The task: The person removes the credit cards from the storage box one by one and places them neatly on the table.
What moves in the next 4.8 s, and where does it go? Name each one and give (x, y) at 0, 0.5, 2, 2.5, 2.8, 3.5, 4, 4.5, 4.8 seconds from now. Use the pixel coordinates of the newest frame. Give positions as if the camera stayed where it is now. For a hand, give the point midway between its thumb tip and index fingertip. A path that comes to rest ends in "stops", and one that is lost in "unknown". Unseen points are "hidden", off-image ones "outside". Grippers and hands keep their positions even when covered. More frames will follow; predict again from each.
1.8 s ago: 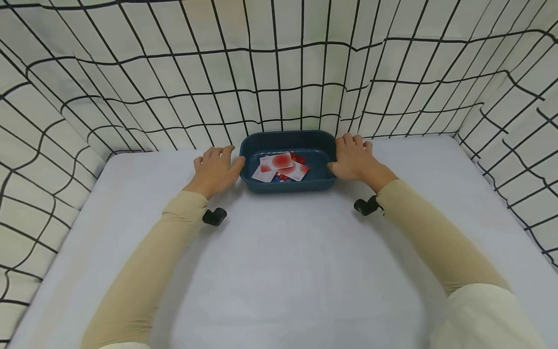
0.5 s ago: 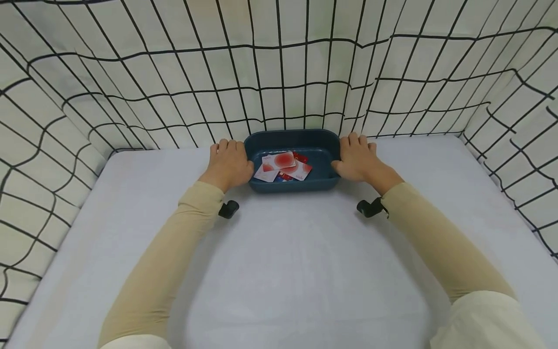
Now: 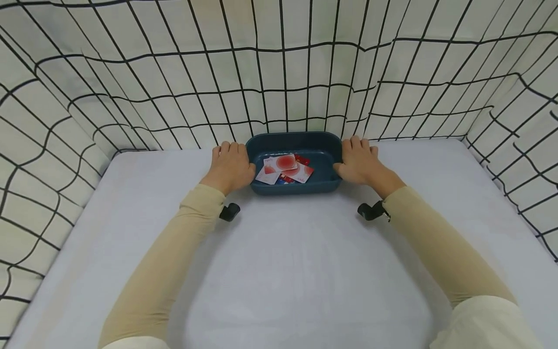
dark teal storage box: (294, 163) (294, 165) (292, 176) (291, 180) (290, 181) (289, 186) (288, 190) (287, 195) (286, 196)
white credit card with red circle: (280, 164) (279, 166) (277, 177) (276, 181) (274, 183) (273, 187) (273, 190) (272, 195) (272, 195)
left hand: (236, 159) (236, 161) (232, 175) (230, 181) (228, 183) (225, 188) (224, 192) (222, 197) (221, 199)
right hand: (328, 155) (327, 157) (330, 169) (330, 174) (329, 176) (330, 181) (330, 186) (330, 191) (329, 194)

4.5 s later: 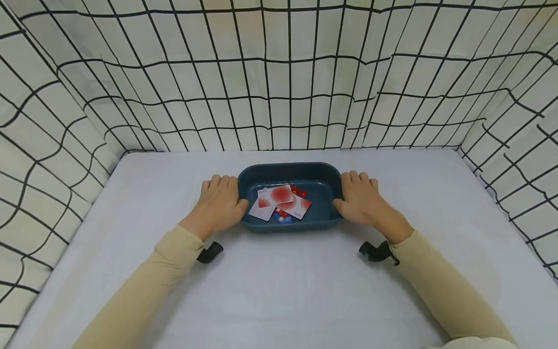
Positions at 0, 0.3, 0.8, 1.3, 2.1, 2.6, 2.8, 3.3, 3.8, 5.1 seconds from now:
dark teal storage box: (289, 197) (289, 198) (288, 200) (287, 205) (285, 212) (280, 219) (280, 219) (276, 222) (273, 222) (271, 224)
white credit card with red circle: (276, 196) (275, 197) (274, 201) (273, 204) (270, 210) (267, 216) (266, 216) (264, 219) (262, 219) (259, 220)
left hand: (228, 197) (227, 199) (226, 202) (224, 206) (221, 211) (216, 217) (216, 218) (212, 220) (211, 219) (211, 201)
right hand: (331, 194) (330, 196) (330, 199) (330, 203) (330, 212) (327, 219) (327, 219) (325, 222) stops

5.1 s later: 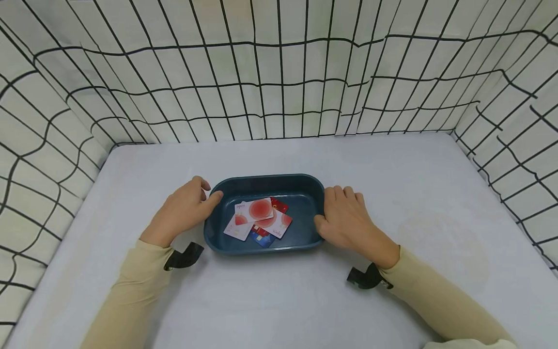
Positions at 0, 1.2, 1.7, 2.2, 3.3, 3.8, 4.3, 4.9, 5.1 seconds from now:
right hand: (316, 211) (271, 200) (270, 209) (266, 218) (234, 193) (233, 202) (234, 207) (238, 213) (240, 215)

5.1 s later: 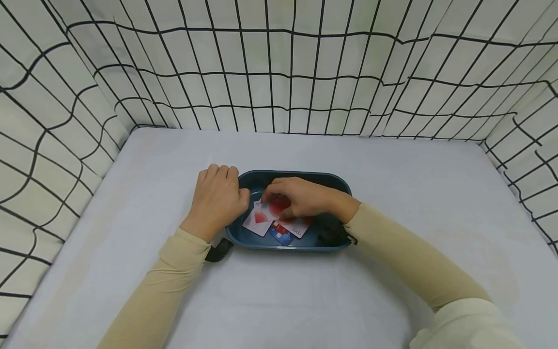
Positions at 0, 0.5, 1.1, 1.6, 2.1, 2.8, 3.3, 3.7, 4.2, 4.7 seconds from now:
white credit card with red circle: (273, 208) (274, 211) (277, 215) (277, 213) (280, 218) (287, 225) (293, 230) (295, 233) (295, 234) (295, 228)
right hand: (261, 209) (261, 211) (262, 212) (262, 207) (262, 207) (269, 212) (272, 216) (273, 220) (276, 223) (279, 215)

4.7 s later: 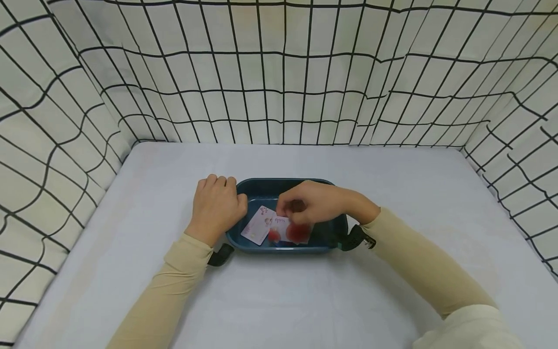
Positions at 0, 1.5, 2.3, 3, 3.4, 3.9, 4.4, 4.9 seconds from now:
white credit card with red circle: (290, 230) (338, 203) (356, 200) (361, 199) stops
right hand: (275, 217) (335, 188) (354, 187) (357, 184) (360, 181) (363, 181) stops

